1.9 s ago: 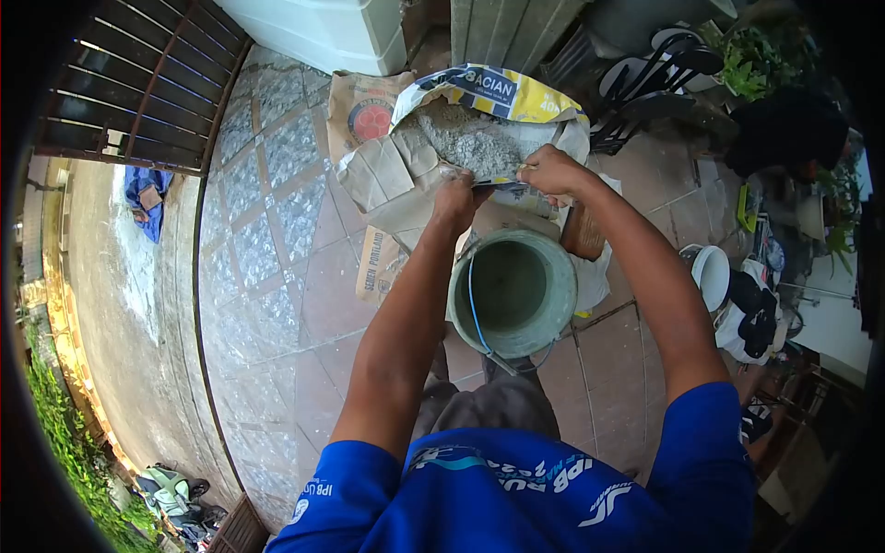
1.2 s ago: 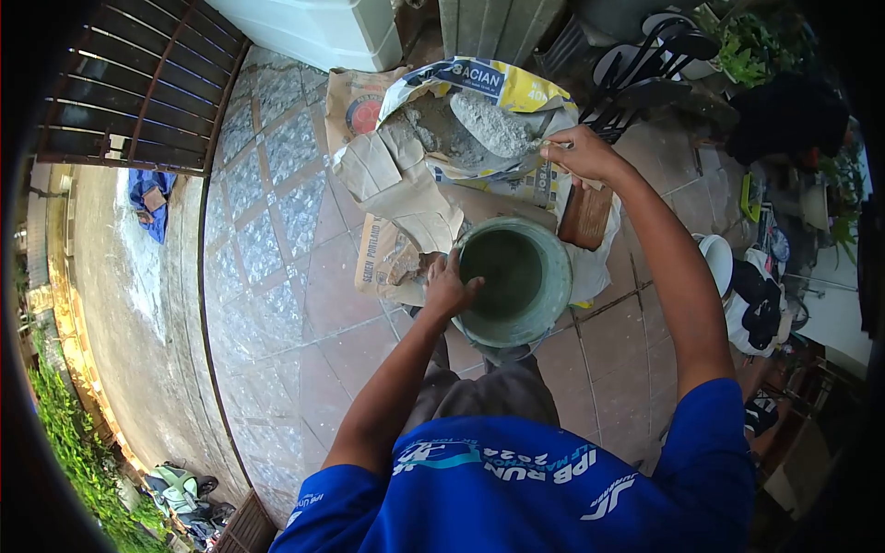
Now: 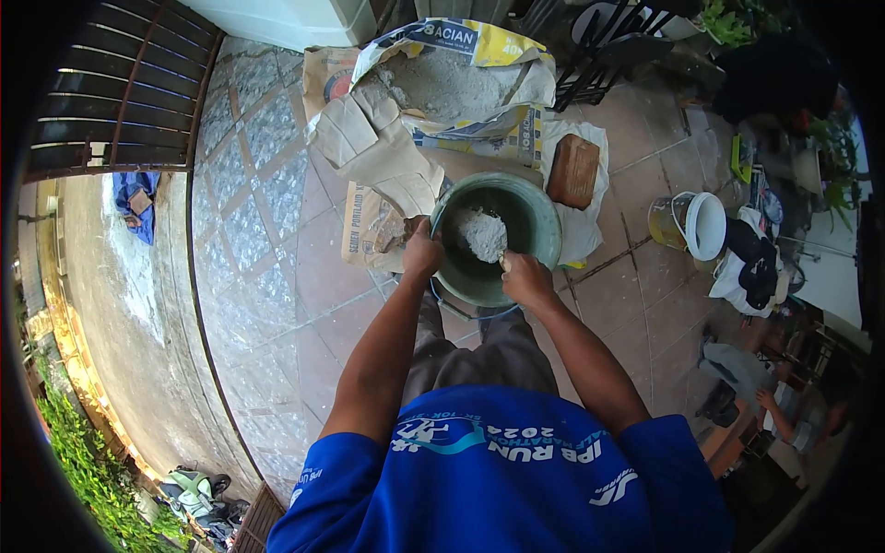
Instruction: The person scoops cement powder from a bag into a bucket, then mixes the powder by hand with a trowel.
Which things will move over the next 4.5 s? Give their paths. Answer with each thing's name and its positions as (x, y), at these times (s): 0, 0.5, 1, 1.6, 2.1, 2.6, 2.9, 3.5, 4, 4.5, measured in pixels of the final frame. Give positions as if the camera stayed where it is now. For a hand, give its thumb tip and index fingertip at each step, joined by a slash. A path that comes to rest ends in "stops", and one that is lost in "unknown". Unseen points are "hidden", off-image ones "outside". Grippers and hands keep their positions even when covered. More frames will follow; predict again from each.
metal trowel with wooden handle: (489, 242) (501, 244) (508, 78) (463, 91) (471, 97) (481, 84) (503, 165) (494, 227) (501, 227) (486, 69)
right hand: (506, 277)/(507, 267) (527, 289)/(527, 263) (561, 119)/(555, 94) (502, 100)/(498, 98) (500, 112)/(501, 117) (530, 112)/(528, 100) (568, 206)/(563, 184) (518, 253)/(520, 255) (540, 262)/(537, 245) (531, 91)/(526, 78)

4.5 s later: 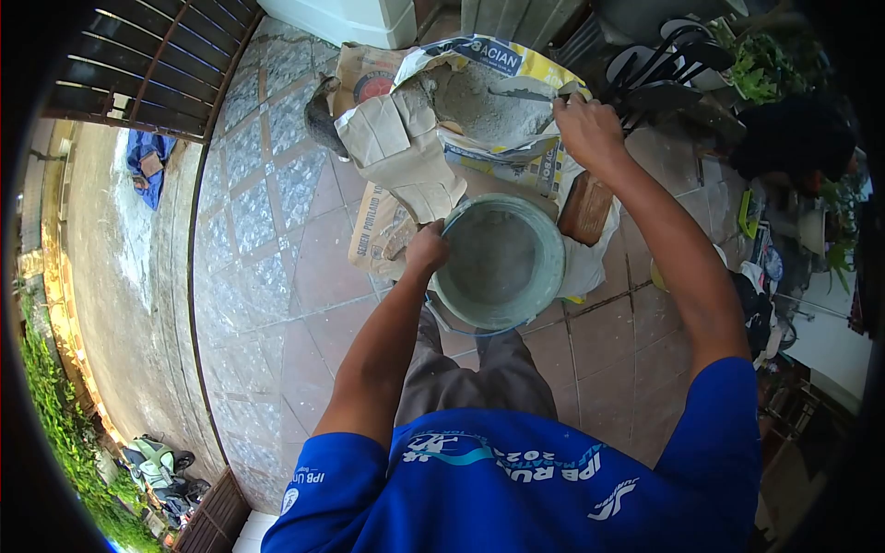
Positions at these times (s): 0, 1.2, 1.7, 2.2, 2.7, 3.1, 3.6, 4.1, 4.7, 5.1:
metal trowel with wooden handle: (530, 95) (519, 107) (529, 255) (509, 266) (562, 185) (498, 122) (504, 120) (491, 120) (508, 110) (534, 197)
right hand: (569, 125)/(567, 112) (563, 137)/(558, 131) (573, 298)/(570, 278) (533, 300)/(536, 283) (610, 258)/(607, 225) (523, 127)/(526, 129) (533, 129)/(536, 124) (520, 138)/(525, 145) (546, 142)/(542, 133) (581, 254)/(577, 231)

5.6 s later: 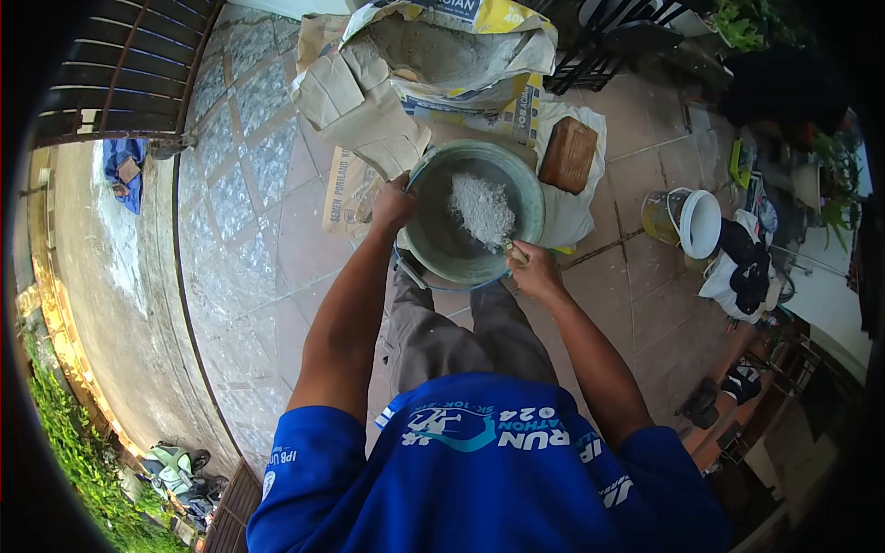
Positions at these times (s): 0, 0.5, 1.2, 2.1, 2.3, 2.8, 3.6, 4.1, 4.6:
metal trowel with wooden handle: (489, 218) (497, 215) (473, 57) (454, 58) (455, 51) (494, 169) (483, 221) (497, 52) (467, 58)
left hand: (413, 188)/(412, 173) (408, 210)/(406, 197) (407, 221)/(405, 209) stops
right hand: (510, 262)/(514, 245) (525, 268)/(523, 241) (501, 56)/(495, 49) (496, 75)/(497, 78) (500, 77)/(500, 75) (550, 223)/(544, 202) (516, 257)/(515, 237) (575, 113)/(556, 83) (500, 57)/(505, 56)

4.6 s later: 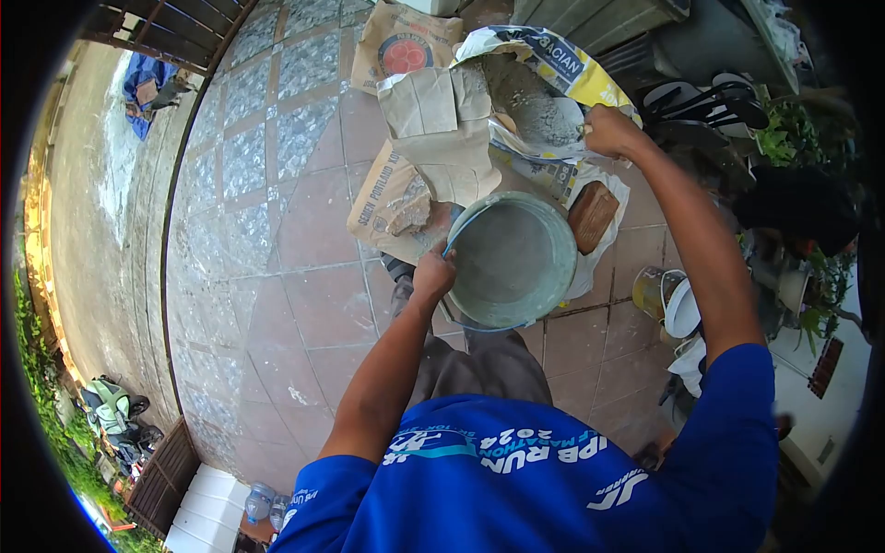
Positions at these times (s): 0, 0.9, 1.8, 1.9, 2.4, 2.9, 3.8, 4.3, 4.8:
metal trowel with wooden handle: (563, 123) (556, 122) (534, 273) (533, 271) (524, 269) (620, 139) (548, 132) (555, 117) (570, 226)
right hand: (594, 136)/(596, 135) (592, 158)/(583, 152) (554, 313)/(553, 299) (551, 309)/(550, 297) (545, 309)/(550, 288) (651, 207)/(651, 182) (576, 145)/(572, 141) (599, 150)/(591, 145) (611, 285)/(604, 263)

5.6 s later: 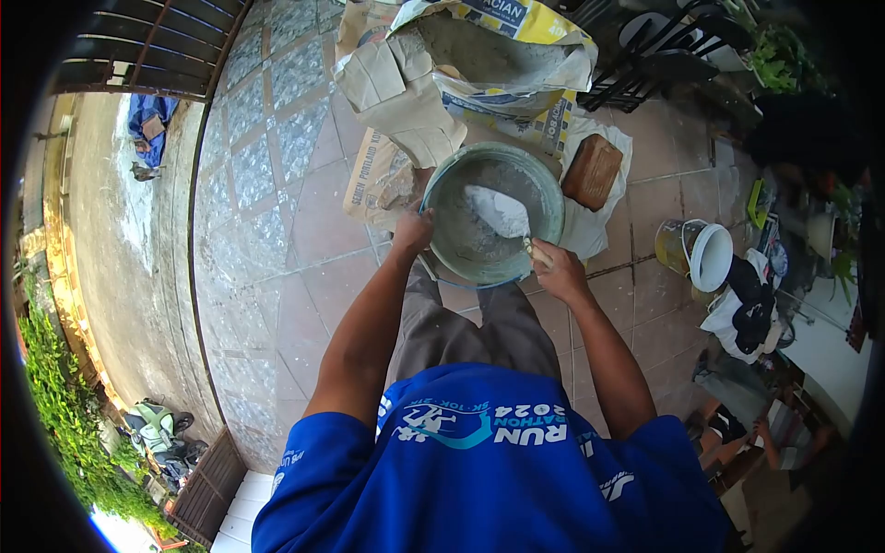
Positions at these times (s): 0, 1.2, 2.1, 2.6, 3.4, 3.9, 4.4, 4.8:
metal trowel with wooden handle: (507, 220) (522, 58) (493, 77) (496, 66) (532, 169) (497, 219) (507, 218) (536, 46)
left hand: (430, 210)/(428, 205) (432, 212)/(427, 205) (431, 210)/(428, 203) (431, 209)/(427, 202) (431, 195)/(431, 183) stops
right hand: (535, 261)/(537, 239) (552, 55)/(559, 54) (521, 84)/(521, 90) (536, 92)/(532, 93) (569, 234)/(565, 212) (520, 265)/(524, 249) (539, 266)/(543, 240) (583, 69)/(581, 59)

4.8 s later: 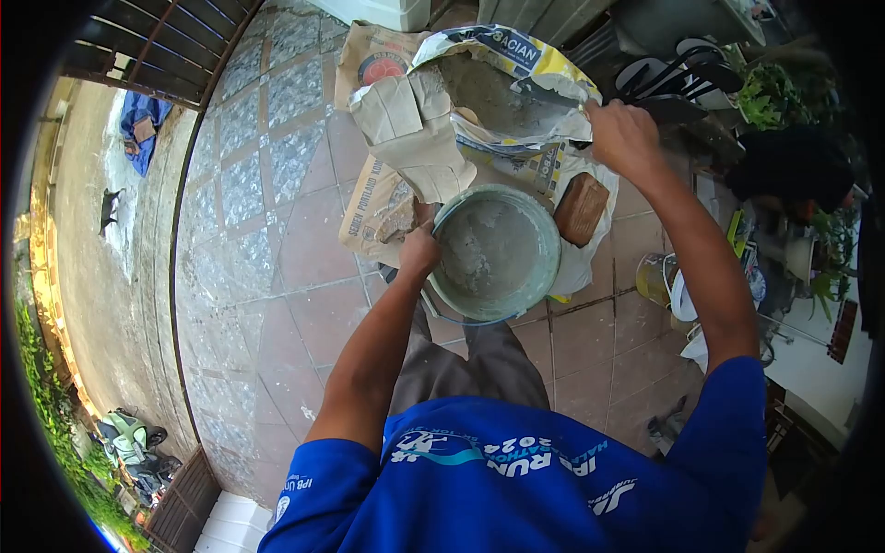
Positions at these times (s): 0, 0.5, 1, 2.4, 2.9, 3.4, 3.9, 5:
metal trowel with wooden handle: (557, 100) (508, 112) (507, 112) (522, 260) (544, 238) (512, 90) (502, 112) (538, 181)
right hand: (599, 126)/(596, 115) (531, 119)/(537, 125) (545, 130)/(542, 132) (534, 303)/(536, 288) (581, 300)/(582, 267) (529, 114)/(531, 113) (528, 124)/(531, 123) (588, 240)/(581, 221)

